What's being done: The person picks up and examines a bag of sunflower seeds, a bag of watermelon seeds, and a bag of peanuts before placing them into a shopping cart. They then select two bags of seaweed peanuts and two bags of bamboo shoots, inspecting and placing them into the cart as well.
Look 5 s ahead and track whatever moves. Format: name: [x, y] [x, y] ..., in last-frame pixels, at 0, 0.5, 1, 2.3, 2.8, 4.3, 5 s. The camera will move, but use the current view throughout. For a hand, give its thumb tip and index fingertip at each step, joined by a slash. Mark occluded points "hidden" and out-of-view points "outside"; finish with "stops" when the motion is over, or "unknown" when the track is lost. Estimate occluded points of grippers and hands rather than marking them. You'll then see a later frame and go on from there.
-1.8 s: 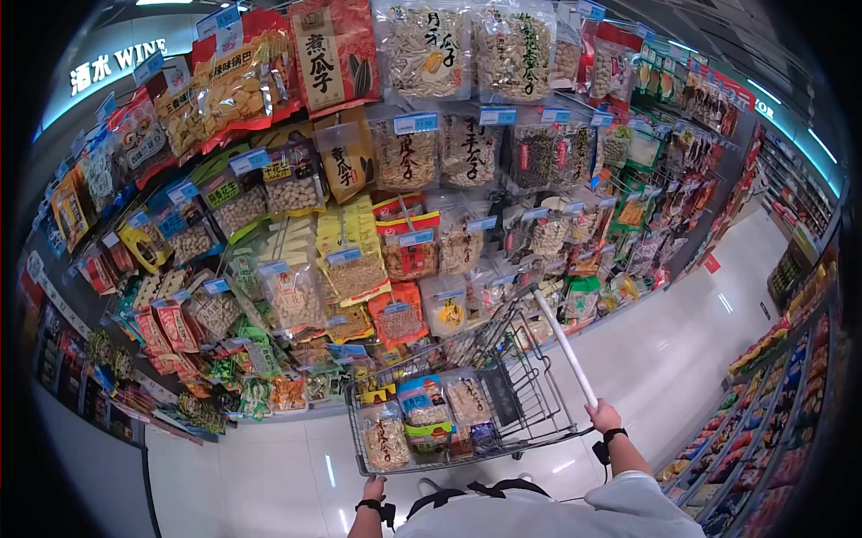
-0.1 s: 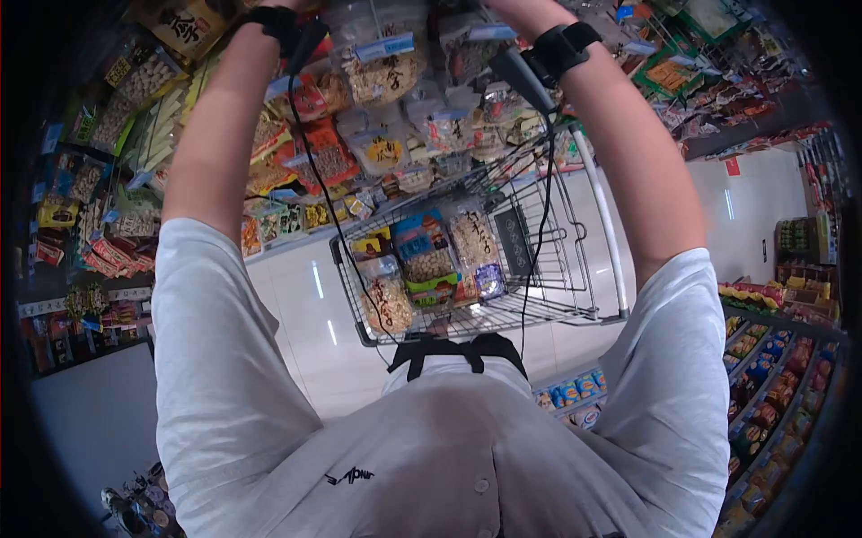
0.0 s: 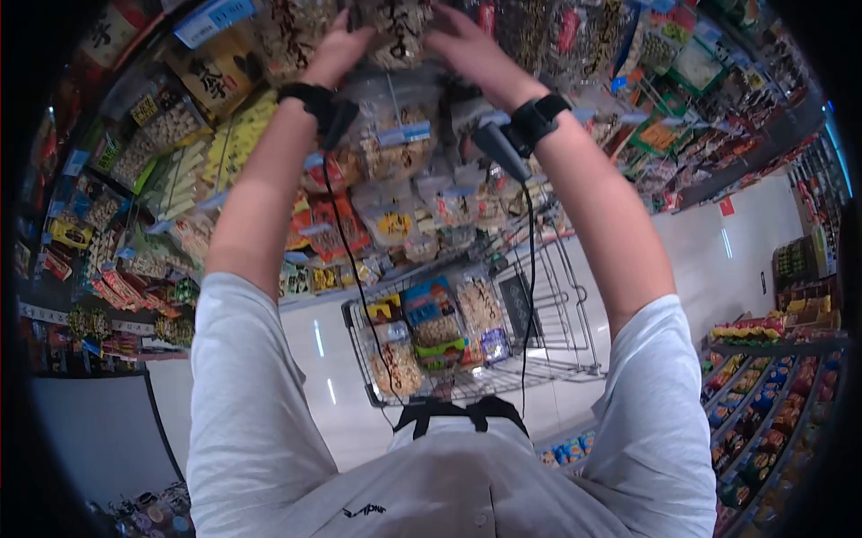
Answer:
clear bag of white sunflower seeds: [399, 30] [406, 16] [402, 35] [520, 381] [523, 335] [393, 378] [385, 403]
left hand: [372, 28]/[352, 13] [365, 25]/[341, 16] [354, 40]/[340, 30] [515, 406]/[523, 389] [495, 449]/[496, 415] [353, 471]/[348, 430] [332, 481]/[331, 425]
right hand: [426, 37]/[435, 12] [406, 34]/[448, 13] [388, 22]/[405, 8] [590, 445]/[571, 408] [562, 437]/[557, 399] [454, 417]/[440, 390] [421, 437]/[413, 431]

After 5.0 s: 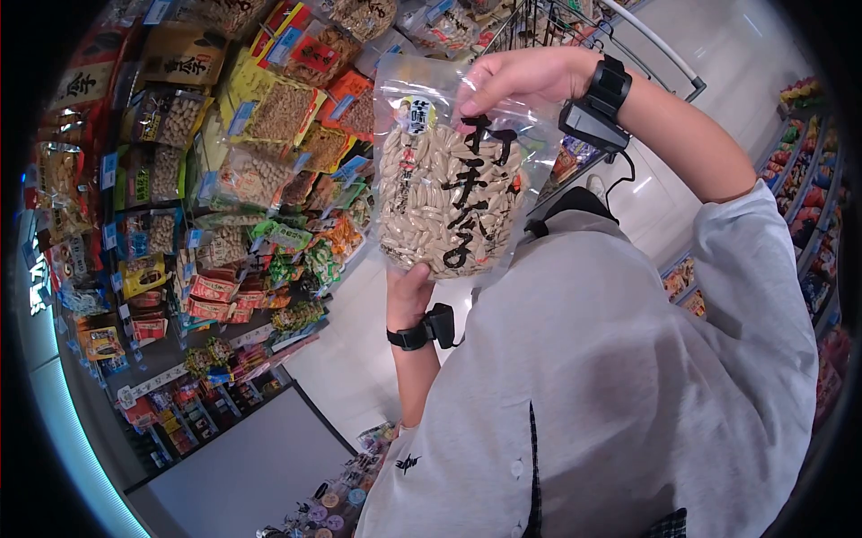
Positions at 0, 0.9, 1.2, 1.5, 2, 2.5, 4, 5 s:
clear bag of white sunflower seeds: [455, 172] [455, 107] [555, 74] [555, 69] [565, 31] [535, 21] [528, 89] [536, 104]
left hand: [417, 267]/[408, 220] [471, 175]/[439, 138] [545, 154]/[534, 97] [549, 124]/[544, 115] [568, 73]/[553, 68] [532, 52]/[535, 65] [530, 106]/[515, 110] [246, 86]/[266, 69]
right hand: [465, 114]/[462, 127] [532, 125]/[499, 111] [589, 95]/[565, 96] [599, 73]/[579, 78] [588, 4]/[571, 21] [592, 42]/[580, 52] [550, 119]/[548, 95] outside

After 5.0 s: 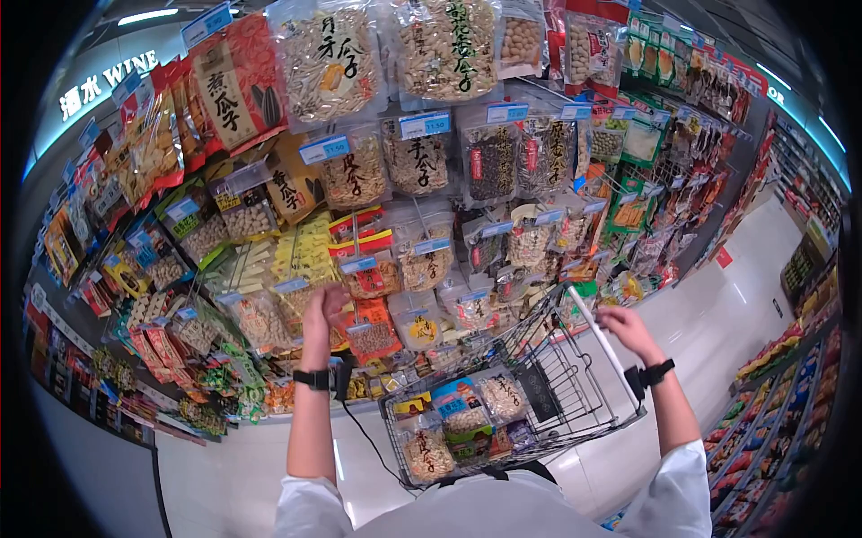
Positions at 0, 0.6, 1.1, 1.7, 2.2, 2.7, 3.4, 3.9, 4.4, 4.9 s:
pair of black watermelon seed bags: [489, 161] [492, 158] [494, 163] [532, 202] [503, 396] [463, 471] [448, 464] [445, 475] [426, 482] [423, 484]
left hand: [324, 291]/[343, 286] [478, 165]/[454, 147] [492, 167]/[477, 160] [524, 211]/[514, 204] [483, 450]/[475, 413] [449, 520]/[444, 484] [436, 486]/[434, 465] [437, 489]/[439, 471] [384, 454]/[401, 447] [386, 455]/[397, 440]
right hand: [603, 320]/[596, 316] [511, 169]/[522, 149] [505, 178]/[516, 162] [551, 212]/[541, 206] [520, 405]/[519, 384] [494, 466]/[480, 445] [481, 499]/[470, 475] [479, 511]/[467, 482] [471, 529]/[459, 492] [473, 525]/[466, 485]

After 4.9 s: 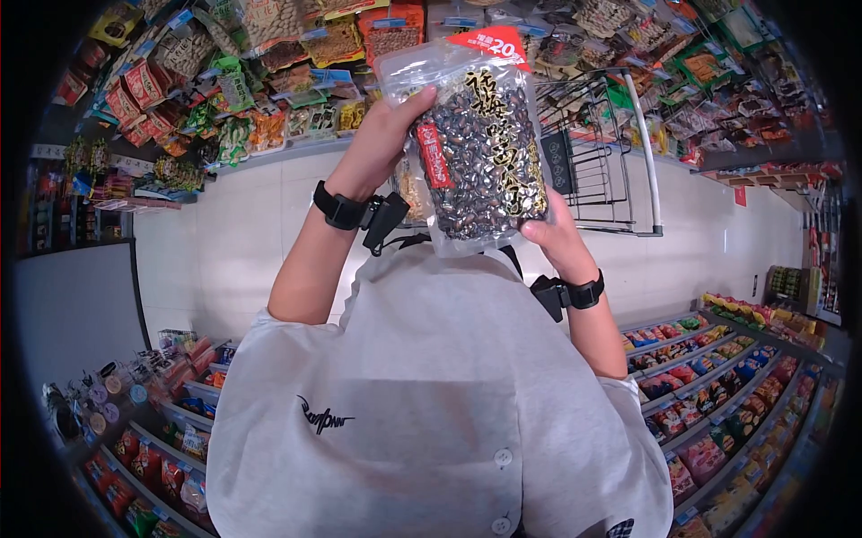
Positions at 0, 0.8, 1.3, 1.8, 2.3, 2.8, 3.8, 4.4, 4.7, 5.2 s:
pair of black watermelon seed bags: [469, 145] [482, 96] [517, 111] [481, 127] [460, 128] [418, 123] [405, 146] [465, 134] [517, 126] [578, 142]
left hand: [431, 87]/[443, 85] [431, 58]/[444, 51] [446, 98]/[482, 121] [448, 137]/[459, 126] [405, 151]/[419, 135] [344, 156]/[362, 138] [351, 152]/[367, 149] [438, 129]/[439, 122] [494, 115]/[497, 117] [591, 127]/[580, 120]
right hand: [518, 235]/[510, 182] [517, 176]/[516, 141] [534, 168]/[548, 140] [530, 182]/[532, 144] [543, 186]/[536, 161] [528, 173]/[527, 144] [487, 181]/[482, 156] [497, 181]/[485, 155] [575, 155]/[533, 153] [590, 153]/[566, 147]

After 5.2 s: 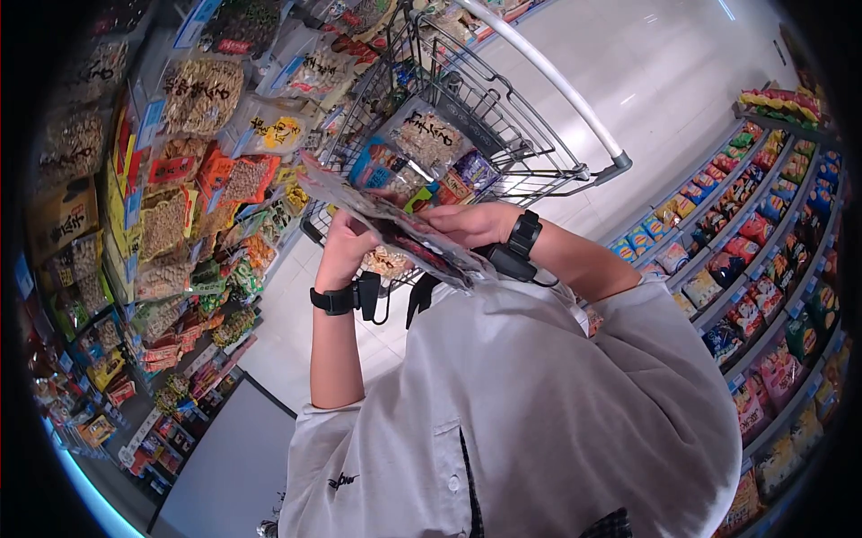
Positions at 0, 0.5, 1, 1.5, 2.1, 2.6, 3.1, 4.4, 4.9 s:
pair of black watermelon seed bags: [397, 231] [454, 174] [471, 178] [471, 174] [470, 177] [480, 159] stops
metal shopping cart: [438, 155] [438, 155] [438, 155] [438, 155] [438, 155] [392, 191] [418, 182] [445, 164] [445, 164]
left hand: [381, 233]/[382, 193] [437, 173]/[437, 175] [455, 175]/[451, 182] [460, 178]/[453, 187] [452, 181]/[456, 191] [349, 273]/[354, 269] [384, 289]/[385, 284] [84, 191]/[91, 155] unknown
right hand: [423, 220]/[401, 225] [469, 185]/[475, 171] [478, 186]/[491, 175] [463, 173]/[472, 167] [463, 170]/[465, 167] [553, 160]/[552, 143] [594, 136]/[606, 118] [295, 16]/outside unknown

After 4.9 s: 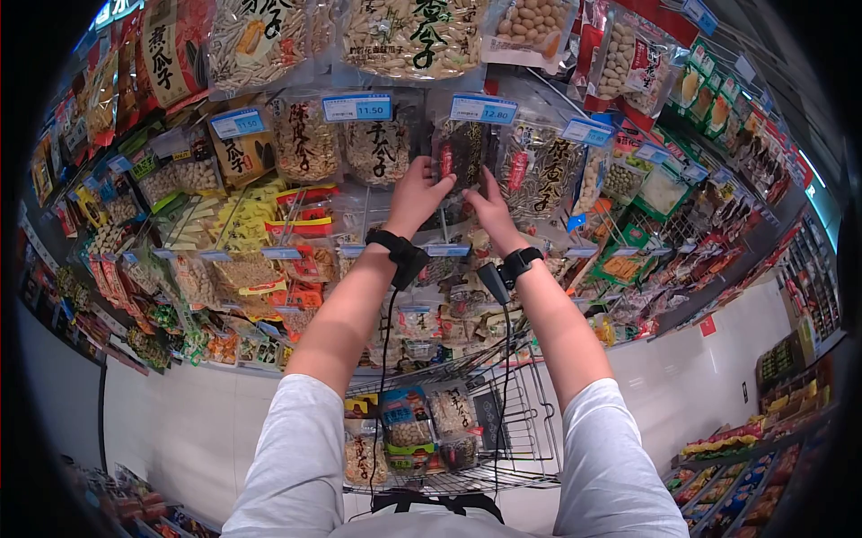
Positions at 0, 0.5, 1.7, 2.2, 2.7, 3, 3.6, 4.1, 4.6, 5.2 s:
bag of black watermelon seeds: [461, 152] [471, 181] [641, 482] [629, 498] [619, 509] [613, 499] [609, 509] [583, 507] [572, 506] [586, 524]
left hand: [450, 176]/[432, 163] [456, 199]/[456, 193] [609, 516]/[611, 499] [619, 508]/[615, 500] [613, 515]/[606, 498] [609, 502]/[604, 491] [599, 499]/[601, 496] [568, 504]/[581, 488] [532, 504]/[559, 481] [570, 512]/[572, 502]
right hand: [467, 193]/[483, 170] [510, 209]/[521, 194] [663, 478]/[641, 467] [635, 510]/[620, 496] [630, 519]/[610, 506] [614, 528]/[599, 508] outside/[595, 520] [614, 500]/[579, 498] [585, 505]/[578, 496] outside/[573, 524]

